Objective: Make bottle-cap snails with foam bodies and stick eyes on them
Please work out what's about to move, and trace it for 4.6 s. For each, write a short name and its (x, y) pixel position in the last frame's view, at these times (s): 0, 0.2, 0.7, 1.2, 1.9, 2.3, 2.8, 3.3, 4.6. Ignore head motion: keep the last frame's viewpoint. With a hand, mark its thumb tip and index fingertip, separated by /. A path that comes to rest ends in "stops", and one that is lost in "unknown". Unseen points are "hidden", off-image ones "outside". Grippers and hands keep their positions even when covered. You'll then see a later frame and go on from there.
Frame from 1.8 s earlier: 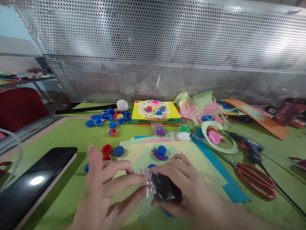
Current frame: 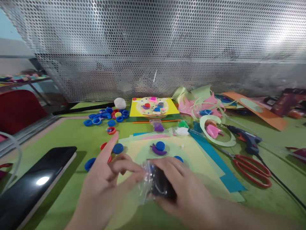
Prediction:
plastic bag of black clay: (159, 183) (163, 163) (162, 170) (159, 181) (158, 191) (163, 165) (164, 166) (166, 161) (180, 153)
left hand: (141, 165)/(115, 133) (135, 153)/(124, 136) (138, 167)/(137, 159) (147, 176)/(125, 133) (147, 173)/(123, 134) (134, 152)/(125, 134) (138, 159)/(132, 140) (136, 161)/(139, 148) (146, 168)/(144, 150)
right hand: (149, 194)/(149, 164) (157, 188)/(158, 148) (157, 180)/(157, 162) (147, 210)/(147, 163) (144, 214)/(145, 181) (155, 176)/(157, 160) (156, 178)/(157, 160) (157, 170)/(160, 153) (169, 148)/(170, 155)

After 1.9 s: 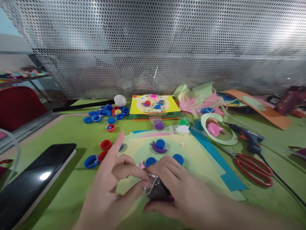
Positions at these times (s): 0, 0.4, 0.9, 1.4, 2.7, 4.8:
plastic bag of black clay: (157, 189) (163, 163) (164, 164) (166, 159) (181, 152) (185, 136)
left hand: (147, 171)/(123, 131) (133, 149)/(125, 131) (138, 156)/(132, 138) (136, 158)/(139, 146) (145, 166)/(144, 148) (146, 172)/(147, 173)
right hand: (143, 212)/(145, 178) (155, 174)/(157, 158) (155, 176)/(157, 158) (157, 167)/(160, 150) (170, 146)/(171, 153) (160, 168)/(160, 175)

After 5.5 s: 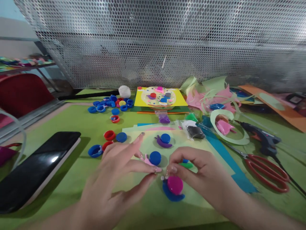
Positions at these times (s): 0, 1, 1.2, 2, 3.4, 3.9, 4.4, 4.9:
left hand: (150, 168)/(154, 174) (149, 169)/(151, 173) (146, 166)/(153, 168) (153, 170)/(160, 172) (140, 179)/(151, 179) (151, 171)/(159, 184) (151, 170)/(153, 177) (148, 174)/(154, 177)
right hand: (165, 164)/(170, 176) (164, 169)/(162, 174) (164, 168)/(160, 174) (161, 171)/(157, 179) (165, 175)/(162, 181) (166, 178)/(162, 184) (161, 172)/(157, 177) (158, 178)/(156, 181)

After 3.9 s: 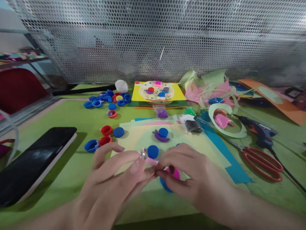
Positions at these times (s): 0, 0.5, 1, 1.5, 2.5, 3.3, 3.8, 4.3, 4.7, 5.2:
left hand: (145, 163)/(155, 176) (146, 163)/(149, 170) (143, 167)/(150, 170) unknown
right hand: (162, 171)/(158, 177) (157, 165)/(154, 170) (153, 171)/(152, 174) (158, 169)/(156, 177) (158, 164)/(153, 168) (162, 160)/(158, 161) (169, 158)/(172, 168) (174, 151)/(168, 153) (177, 150)/(171, 149) (177, 150)/(172, 151)

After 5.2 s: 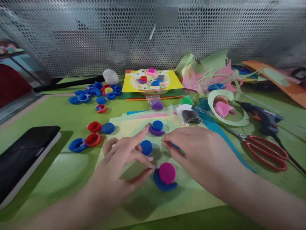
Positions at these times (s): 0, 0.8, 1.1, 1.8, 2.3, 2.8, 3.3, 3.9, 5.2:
tiny black clay pupil: hidden hidden hidden hidden (156, 150) (152, 159) (156, 165) (158, 167) hidden
left hand: (154, 167)/(151, 127) (149, 161)/(158, 135) (144, 165)/(154, 134) (141, 170)/(149, 133) (152, 165)/(142, 123) (151, 158)/(145, 126) (152, 160)/(148, 125) (155, 164)/(157, 127) (142, 173)/(157, 135)
right hand: (171, 145)/(166, 145) (173, 144)/(170, 151) (175, 145)/(172, 152) (174, 146)/(167, 148) (163, 151)/(157, 154) (158, 158)/(158, 173) (170, 139)/(167, 144) (170, 140)/(170, 146) (172, 138)/(171, 146)

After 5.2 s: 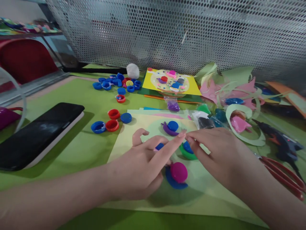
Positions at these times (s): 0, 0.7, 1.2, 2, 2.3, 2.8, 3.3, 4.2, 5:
plastic bag of black clay: (206, 123) (209, 122) (212, 120) (215, 111) stops
left hand: (156, 165)/(184, 132) (152, 161)/(177, 131) (151, 154)/(173, 131) (151, 149)/(162, 125) (153, 151)/(168, 128) (155, 150)/(166, 128) (160, 153)/(162, 141) (158, 141)/(151, 100) (162, 143)/(161, 106)
right hand: (191, 139)/(187, 147) (208, 124)/(200, 128) (209, 121)/(207, 117) (195, 131)/(198, 126) (193, 130)/(197, 128) (200, 120)/(196, 123) (168, 157)/(161, 161) (193, 125)/(185, 123) (208, 128)/(204, 130)

